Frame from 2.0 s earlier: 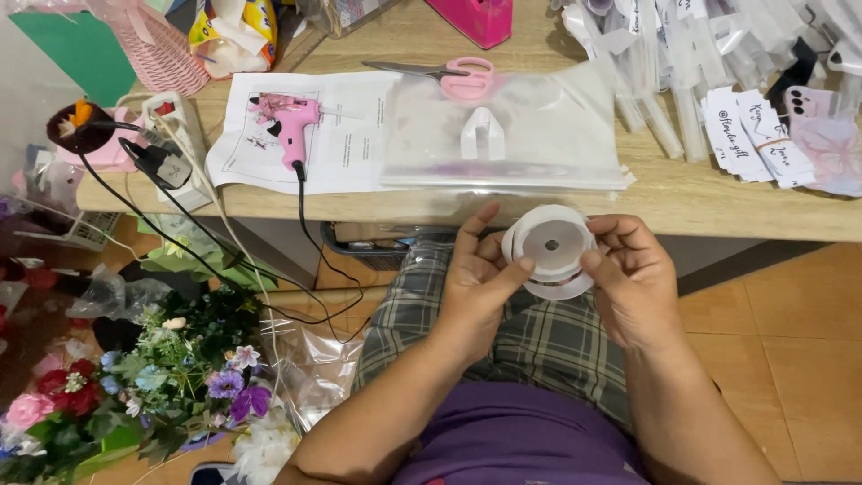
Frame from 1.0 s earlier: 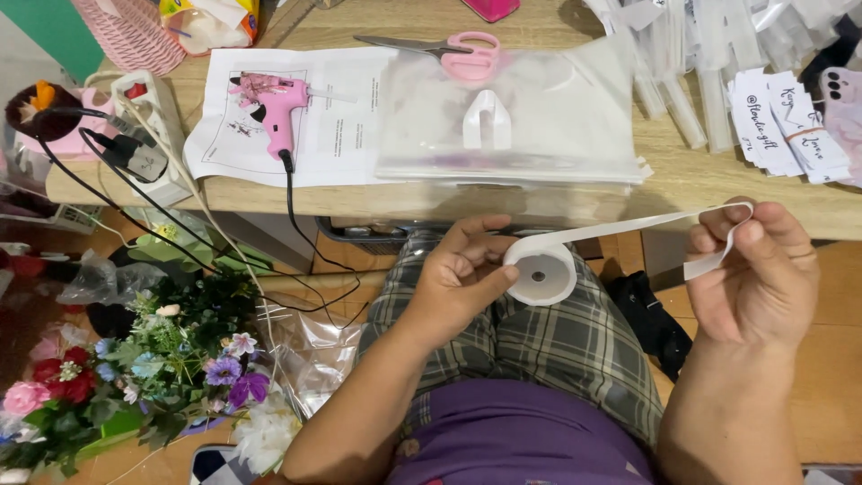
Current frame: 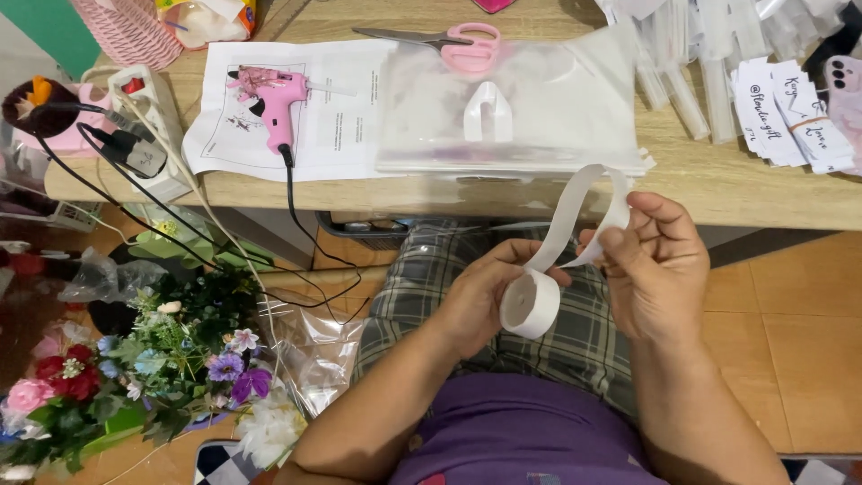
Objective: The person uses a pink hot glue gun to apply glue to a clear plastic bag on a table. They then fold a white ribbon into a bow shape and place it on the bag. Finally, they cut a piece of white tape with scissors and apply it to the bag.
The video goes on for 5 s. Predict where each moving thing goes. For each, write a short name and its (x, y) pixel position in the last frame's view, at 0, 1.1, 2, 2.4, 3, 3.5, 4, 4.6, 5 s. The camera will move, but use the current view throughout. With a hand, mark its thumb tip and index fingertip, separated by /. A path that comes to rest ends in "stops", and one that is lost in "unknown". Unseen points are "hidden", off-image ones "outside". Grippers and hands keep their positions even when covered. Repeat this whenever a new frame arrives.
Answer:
white ribbon roll: (529, 304) (515, 314) (528, 347) (521, 345) (526, 347) (529, 330) (520, 320) (519, 324) (527, 332)
left hand: (522, 270)/(551, 254) (525, 253)/(533, 252) (552, 295)/(568, 282) (536, 278)/(568, 279) (558, 286)/(569, 299) (538, 266)/(557, 279) (512, 251)/(532, 254) (518, 255)/(540, 251) (538, 275)/(553, 264)
right hand: (612, 232)/(633, 202) (603, 223)/(603, 190) (674, 161)/(694, 170) (658, 175)/(648, 191) (653, 192)/(636, 195) (633, 194)/(645, 177) (526, 265)/(537, 265) (527, 281)/(523, 279) (588, 213)/(603, 181)

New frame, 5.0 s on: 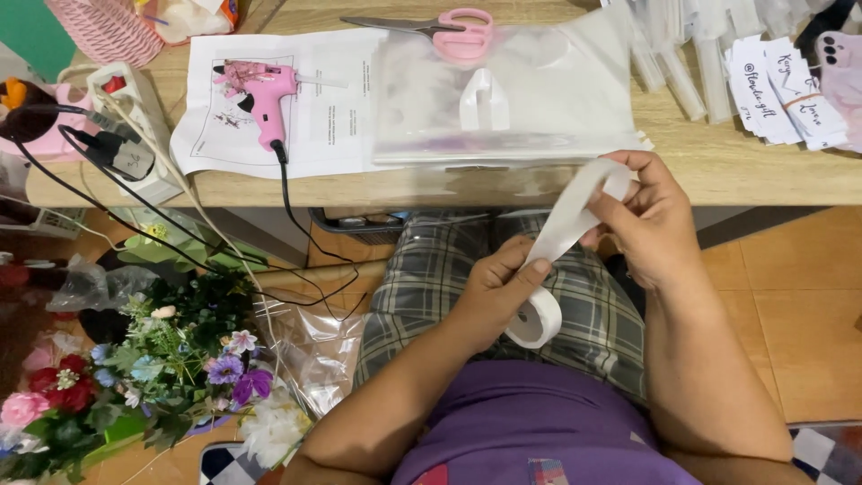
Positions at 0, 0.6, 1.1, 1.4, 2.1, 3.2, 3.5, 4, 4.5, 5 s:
white ribbon roll: (533, 318) (531, 323) (528, 321) (529, 319) (535, 338) (533, 310) (532, 313) (518, 317) (474, 310) (439, 283)
left hand: (543, 260)/(557, 248) (556, 277)/(563, 237) (554, 269)/(563, 265) (548, 261)/(560, 254) (571, 282)/(583, 278) (498, 229)/(547, 231) (496, 233)/(544, 254) (518, 245)/(548, 231) (467, 242)/(498, 226) (418, 219)/(450, 203)
right hand: (591, 195)/(604, 162) (669, 160)/(689, 162) (690, 157)/(703, 168) (689, 161)/(664, 169) (610, 190)/(578, 177) (524, 267)/(541, 261) (506, 263)/(516, 263) (592, 196)/(577, 190) (490, 31)/(489, 21) (466, 36)/(482, 48)

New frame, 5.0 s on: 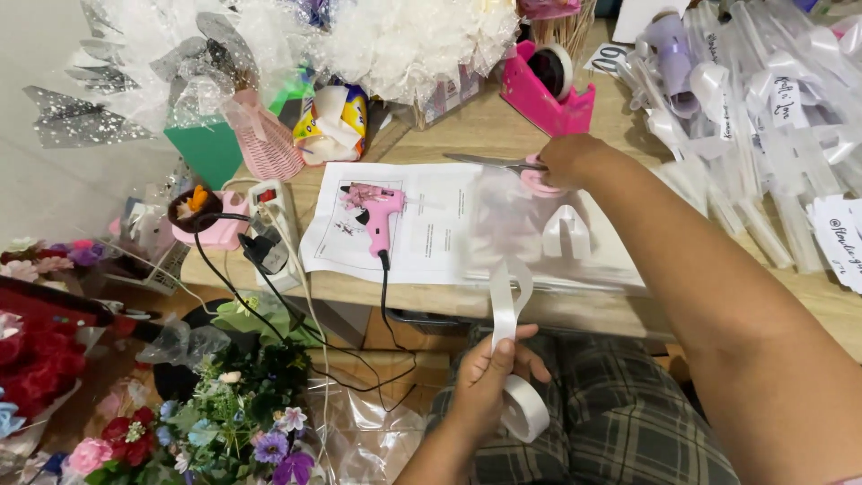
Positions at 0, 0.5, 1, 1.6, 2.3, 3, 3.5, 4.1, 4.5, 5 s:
white ribbon roll: (523, 408) (518, 401) (553, 421) (532, 465) (519, 469) (578, 457) (548, 476) (547, 473) (555, 482) (563, 484)
pink-handled scissors: (520, 167) (603, 123) (792, 384) (804, 431) (861, 406) (800, 335) (737, 449) (710, 464) (700, 460) (689, 452)
left hand: (508, 342)/(535, 328) (502, 333)/(530, 319) (569, 355)/(601, 376) (576, 407)/(611, 399) (551, 404)/(588, 407) (570, 362)/(607, 332) (555, 374)/(605, 347) (569, 379)/(614, 354) (585, 387)/(638, 367) (597, 388)/(651, 379)
right hand: (549, 175)/(563, 185) (639, 155)/(655, 146) (847, 468)/(774, 473) outside outside (746, 393)/(752, 374) outside outside/(767, 467) outside/(757, 460) outside/(734, 441)

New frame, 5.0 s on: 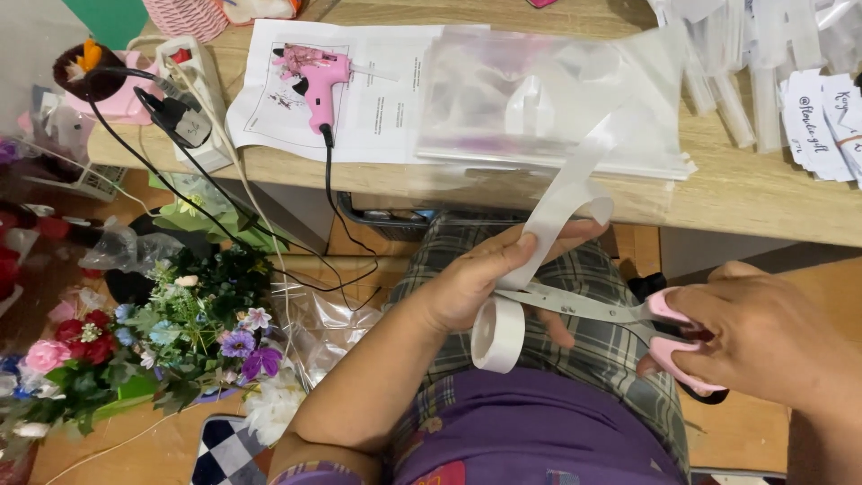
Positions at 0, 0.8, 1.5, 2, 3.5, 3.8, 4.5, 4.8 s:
white ribbon roll: (497, 334) (508, 335) (505, 335) (497, 312) (541, 333) (543, 326) (576, 286) (558, 286)
pink-handled scissors: (622, 314) (625, 312) (624, 314) (729, 182) (694, 137) stops
white ribbon strip: hidden (565, 191) (558, 196) (515, 158) outside outside (715, 195) (815, 95)
left hand: (538, 241)/(595, 234) (540, 236)/(588, 202) (535, 239)/(587, 210) (500, 209)/(541, 174) (565, 240)/(592, 219) (559, 230)/(591, 209) (556, 231)/(570, 143) (523, 228)/(536, 144)
right hand: (662, 346)/(664, 307) (661, 336)/(671, 308) (658, 337)/(663, 302) (748, 212)/(758, 240) outside outside (656, 232)/(667, 224) (803, 114)/(810, 88)

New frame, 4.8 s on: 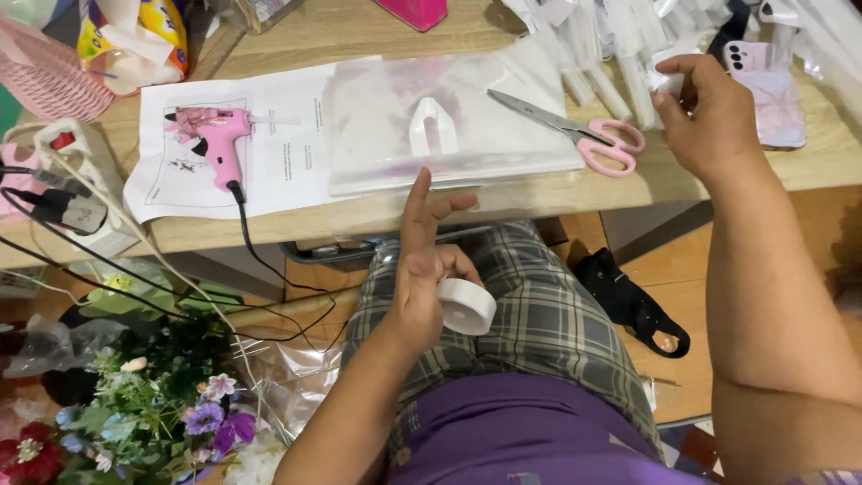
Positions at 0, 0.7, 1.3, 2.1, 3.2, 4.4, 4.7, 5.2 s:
white ribbon roll: (466, 307) (487, 294) (492, 289) (515, 251) (487, 332) (461, 322) (460, 323) (461, 316)
white ribbon strip: (667, 78) (688, 103) (519, 278) (508, 301) (590, 243) (733, 34) (680, 71) (710, 101)
left hand: (412, 263)/(423, 173) (431, 248)/(446, 167) (437, 253)/(436, 171) (498, 273)/(479, 218) (501, 282)/(499, 278) (463, 263)/(457, 276) (463, 264)/(456, 275) (464, 257)/(459, 271)
right hand: (662, 96)/(662, 73) (681, 116)/(682, 96) (493, 298)/(512, 300) (523, 250)/(527, 249) (597, 174)/(600, 136) (737, 12)/(720, 6) (659, 71)/(681, 41) (602, 155)/(610, 138)

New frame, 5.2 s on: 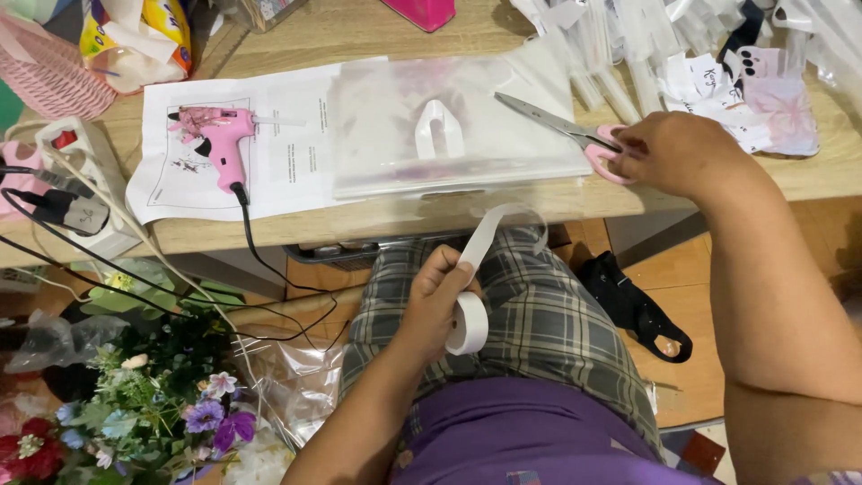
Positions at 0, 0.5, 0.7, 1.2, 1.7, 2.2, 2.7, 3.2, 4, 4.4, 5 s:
white ribbon roll: (466, 323) (448, 319) (448, 313) (459, 328) (459, 327) (452, 321) (435, 308) (421, 280) (415, 280) (435, 310) (477, 314)
pink-handled scissors: (582, 135) (618, 147) (636, 222) (560, 325) (550, 317) (534, 313) (530, 316) (508, 295) (569, 234) (591, 135) (595, 138)
white ribbon strip: hidden hidden hidden hidden hidden hidden (493, 211) (473, 215) (443, 222) (466, 211) (721, 171)
left hand: (470, 264)/(465, 278) (453, 261)/(449, 270) (455, 251)/(449, 266) (465, 262)/(467, 276) (465, 265)/(469, 277) (457, 261)/(462, 270) (454, 257)/(468, 246) (437, 238)/(439, 236) (421, 231)/(425, 237) (439, 252)/(443, 259) (479, 248)/(483, 238)
right hand: (612, 163)/(619, 144) (641, 184)/(662, 191) (645, 287)/(636, 263) (581, 379)/(578, 354) (565, 376)/(570, 353) (545, 365)/(554, 345) (540, 341)/(550, 343) (528, 314)/(534, 322) (579, 273)/(577, 255) (627, 147)/(628, 132) (715, 118)/(703, 112)

